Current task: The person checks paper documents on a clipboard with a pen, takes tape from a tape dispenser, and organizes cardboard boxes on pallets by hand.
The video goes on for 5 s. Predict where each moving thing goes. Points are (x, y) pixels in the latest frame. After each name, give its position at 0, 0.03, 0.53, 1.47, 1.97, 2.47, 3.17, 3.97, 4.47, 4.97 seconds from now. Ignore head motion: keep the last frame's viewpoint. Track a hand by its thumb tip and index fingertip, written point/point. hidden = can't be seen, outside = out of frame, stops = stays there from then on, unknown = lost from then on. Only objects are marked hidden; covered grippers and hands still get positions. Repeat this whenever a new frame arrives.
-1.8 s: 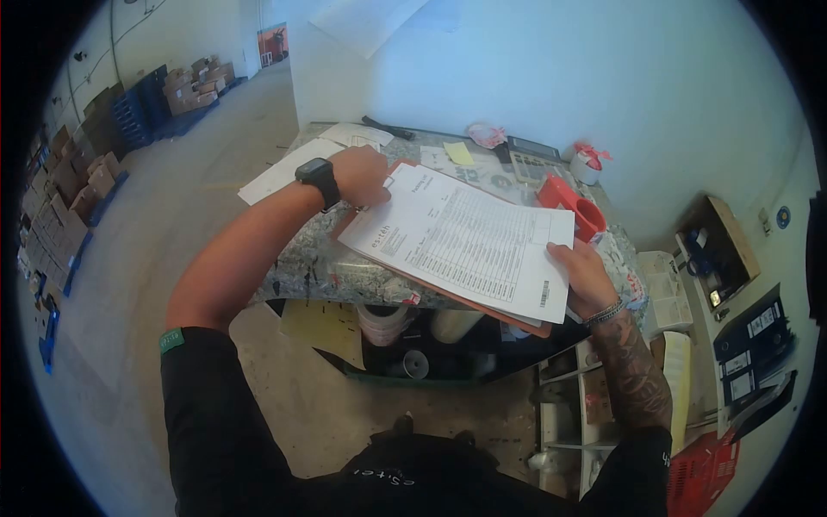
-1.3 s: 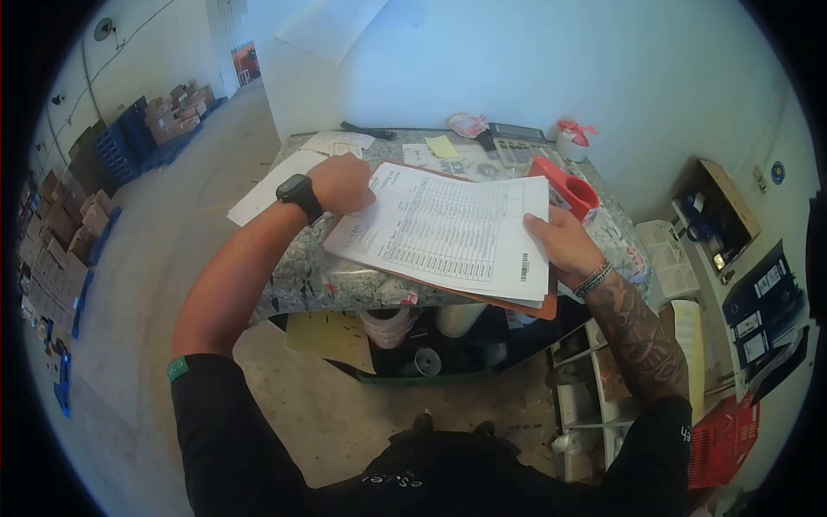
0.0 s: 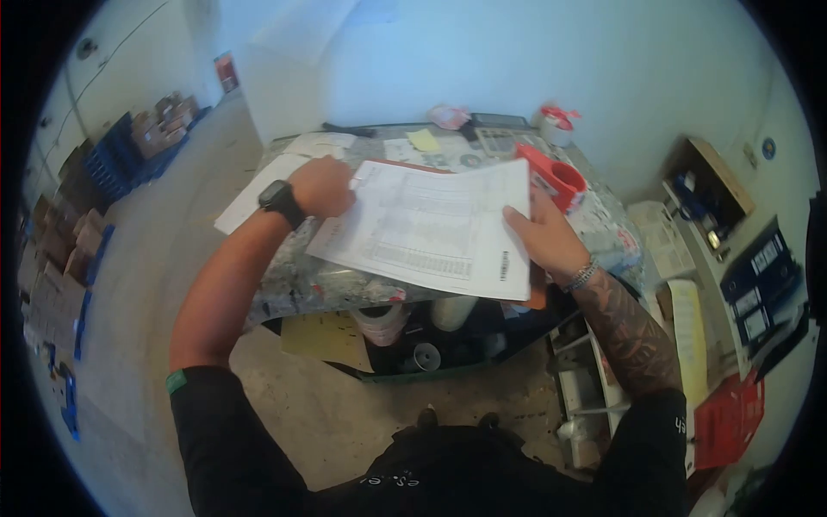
orange clipboard with packing list papers: (429, 229) (430, 227) (435, 206) (593, 192) (580, 163) (570, 160) (517, 203) outside outside (227, 476)
blue tape dispenser with tape: (718, 244) (718, 244) (718, 244) (718, 244) (719, 219) (723, 218) (715, 209) (669, 276) (461, 452) (404, 409)
left hand: (342, 194)/(332, 193) (341, 194)/(331, 194) (296, 141)/(290, 133) (609, 264)/(579, 249) (602, 236)/(569, 223) (593, 235)/(558, 214) (523, 308)/(492, 292) outside outside outside/(199, 508)
right hand: (507, 211)/(507, 191) (510, 212)/(513, 189) (533, 303)/(523, 298) (697, 226)/(692, 221) (715, 218)/(726, 220) (717, 217)/(733, 218) (724, 213)/(727, 209) (666, 255)/(648, 247) (442, 445)/(420, 448) (375, 408)/(367, 405)

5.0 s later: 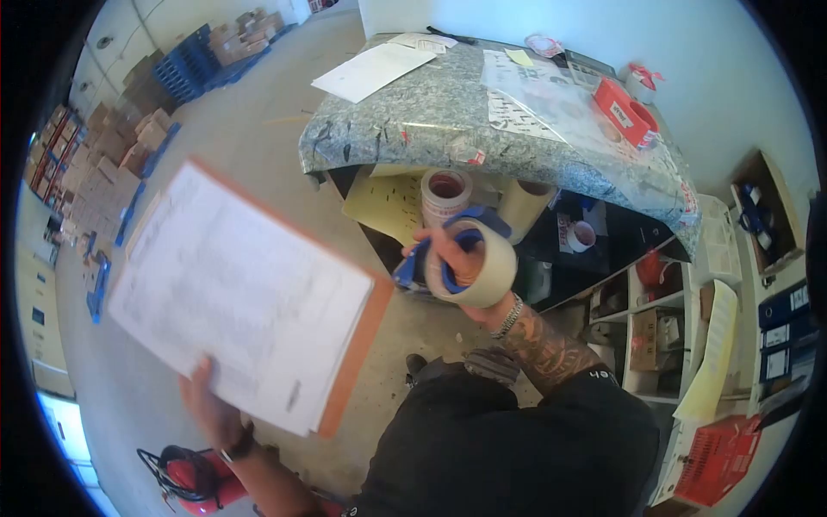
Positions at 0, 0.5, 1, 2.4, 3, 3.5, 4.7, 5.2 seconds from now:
orange clipboard with packing list papers: (248, 297) (390, 66) (416, 96) stops
blue tape dispenser with tape: (459, 258) (530, 336) (481, 400) (583, 243) (559, 241) (561, 229) (467, 320) (385, 381)
roll of clear packing tape: (532, 190) (532, 190) (532, 190) (551, 216) hidden hidden (380, 307) (378, 316)
left hand: (205, 361)/(201, 335) (327, 75)/(337, 65) (384, 214)/(383, 210) (545, 211)/(534, 184) (563, 213)/(549, 204) (511, 194)/(507, 184) (353, 291)/(371, 289) (367, 335)/(364, 319)
right hand: (436, 236)/(425, 240) (506, 266)/(500, 282) (480, 344)/(484, 356) (559, 236)/(557, 223) (534, 227)/(553, 209) (542, 217)/(550, 203) (462, 275)/(458, 281) (386, 351)/(380, 343)

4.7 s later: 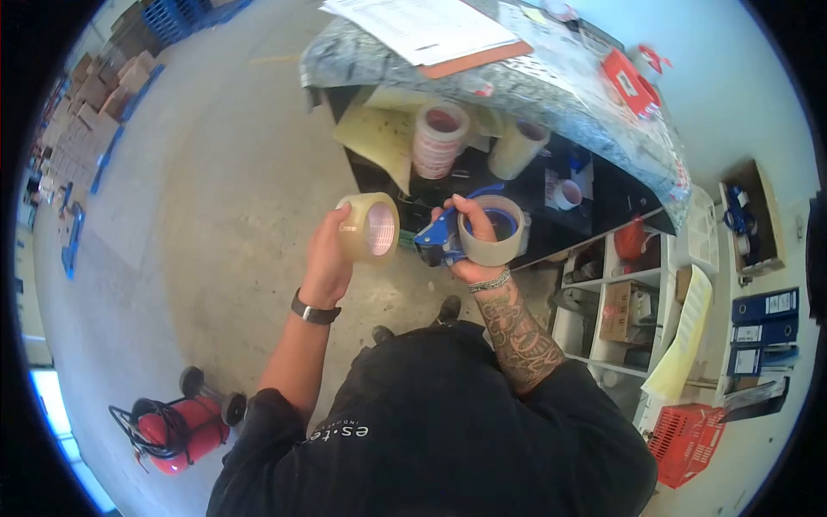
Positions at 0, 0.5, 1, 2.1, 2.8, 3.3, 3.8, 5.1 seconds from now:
orange clipboard with packing list papers: (433, 26) (433, 26) (424, 23) (80, 291) (104, 338) (75, 333) (76, 341) (42, 313)
blue tape dispenser with tape: (476, 230) (408, 283) (440, 251) (180, 224) (87, 238) (72, 256) (55, 258) (39, 274)
roll of clear packing tape: (370, 227) (351, 238) (423, 202) (151, 221) (70, 244) (58, 261) (45, 260) (33, 276)
left hand: (344, 207)/(361, 208) (356, 253)/(353, 236) (418, 46)/(431, 63) (86, 315)/(90, 304) (107, 342)/(110, 341) (77, 335)/(81, 335) (77, 345)/(80, 344) (44, 314)/(44, 315)
right hand: (460, 200)/(453, 206) (374, 272)/(367, 265) (414, 237)/(424, 234) (175, 235)/(177, 225) (85, 246)/(88, 244) (70, 263)/(71, 260) (54, 264)/(54, 261) (39, 278)/(40, 277)

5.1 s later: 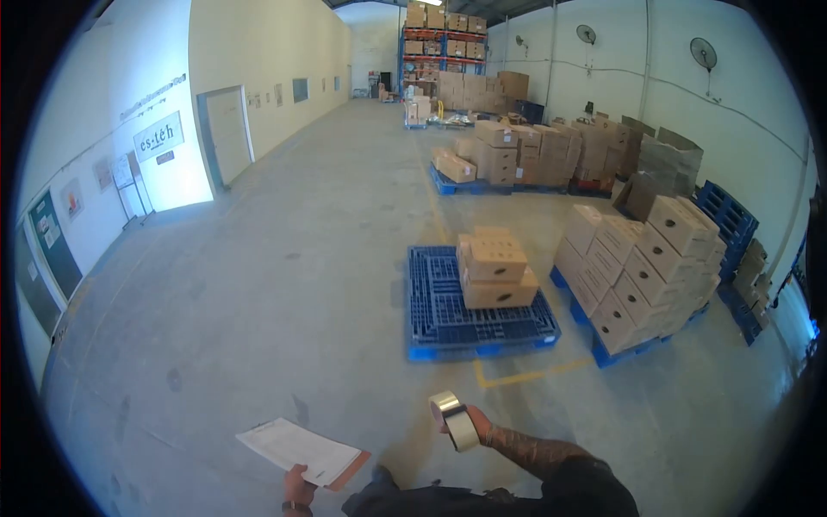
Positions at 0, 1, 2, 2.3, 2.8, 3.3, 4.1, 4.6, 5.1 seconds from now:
orange clipboard with packing list papers: (304, 452) (339, 169) (352, 124) (357, 116) (365, 113) (371, 109) (374, 108) (378, 103) (379, 103)
blue tape dispenser with tape: (460, 428) (400, 209) (391, 164) (402, 186) (400, 153) (397, 149) (399, 129) (399, 123) (398, 118)
roll of clear packing tape: (445, 408) (395, 201) (391, 160) (403, 183) (401, 150) (399, 148) (399, 127) (399, 122) (398, 117)
left hand: (315, 478)/(307, 469) (325, 180)/(330, 179) (344, 129)/(347, 129) (349, 120)/(352, 120) (358, 115)/(360, 116) (365, 110)/(366, 111) (370, 109)/(370, 110) (374, 104)/(375, 105) (375, 103)/(376, 104)
right hand: (443, 426)/(440, 418) (394, 206)/(394, 207) (391, 160)/(389, 162) (403, 182)/(406, 186) (402, 150)/(402, 152) (398, 147)/(400, 149) (400, 127)/(400, 128) (402, 139)/(404, 141) (399, 117)/(400, 117)

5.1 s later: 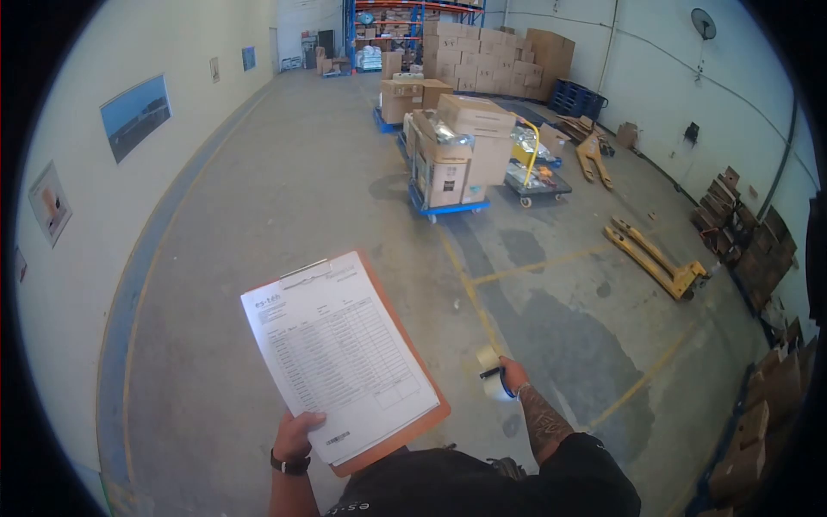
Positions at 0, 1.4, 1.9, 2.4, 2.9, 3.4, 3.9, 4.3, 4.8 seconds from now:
orange clipboard with packing list papers: (345, 362) (329, 98) (337, 81) (339, 72) (349, 67) (351, 63) (356, 65) (360, 63) (366, 60)
blue tape dispenser with tape: (496, 383) (410, 203) (394, 146) (386, 137) (391, 122) (383, 105) (385, 85) (392, 87) (392, 84)
roll of clear packing tape: (488, 359) hidden hidden (386, 135) (392, 121) (384, 104) (388, 84) (398, 85) (398, 82)
left hand: (319, 416)/(322, 389) (315, 106)/(319, 106) (327, 85)/(330, 86) (331, 75)/(333, 77) (341, 70)/(343, 71) (344, 65)/(346, 66) (348, 64)/(349, 66) (354, 61)/(355, 63) (358, 60)/(361, 62)
right hand: (501, 367)/(497, 362) (411, 197)/(414, 201) (396, 143)/(397, 144) (389, 134)/(390, 137) (394, 120)/(395, 122) (386, 104)/(386, 105) (390, 84)/(391, 84) (394, 87)/(397, 86) (393, 84)/(398, 83)

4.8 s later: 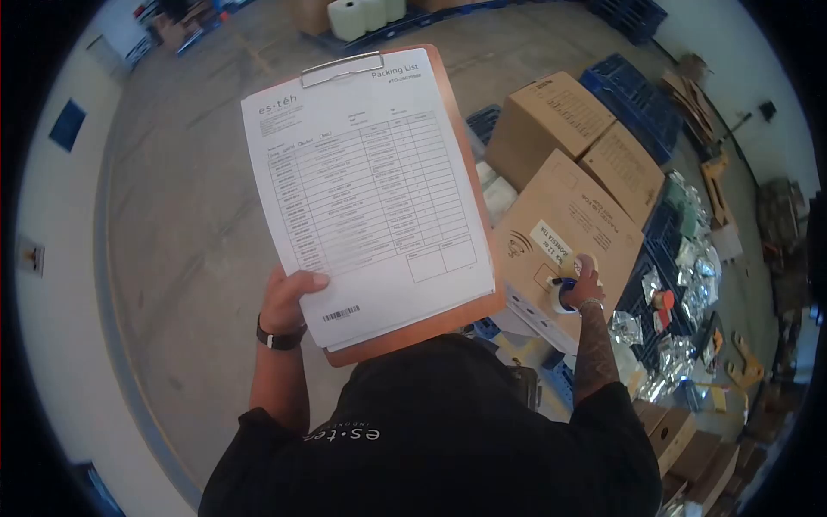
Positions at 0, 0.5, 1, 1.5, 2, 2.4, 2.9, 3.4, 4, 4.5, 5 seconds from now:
orange clipboard with packing list papers: (372, 204) (372, 173) (391, 177) (382, 178) (299, 143) (336, 172) (362, 183) (367, 181) (430, 200) stops
left hand: (318, 280)/(332, 239) (301, 226)/(329, 194) (311, 223)/(337, 200) (299, 226)/(336, 213) (245, 185)/(266, 167) (275, 208)/(297, 188) (296, 222)/(329, 195) (292, 211)/(321, 189) (377, 166)/(394, 166) (383, 172)/(394, 171) (374, 167)/(389, 170)
right hand: (570, 292)/(584, 268) (507, 249)/(491, 248) (152, 358)/(137, 312) (244, 352)/(251, 320) (441, 362)/(456, 347) (430, 315)/(446, 299) (418, 270)/(428, 250) (420, 265)/(431, 243) (509, 381)/(520, 379) (436, 394)/(437, 397) (382, 452)/(386, 450)

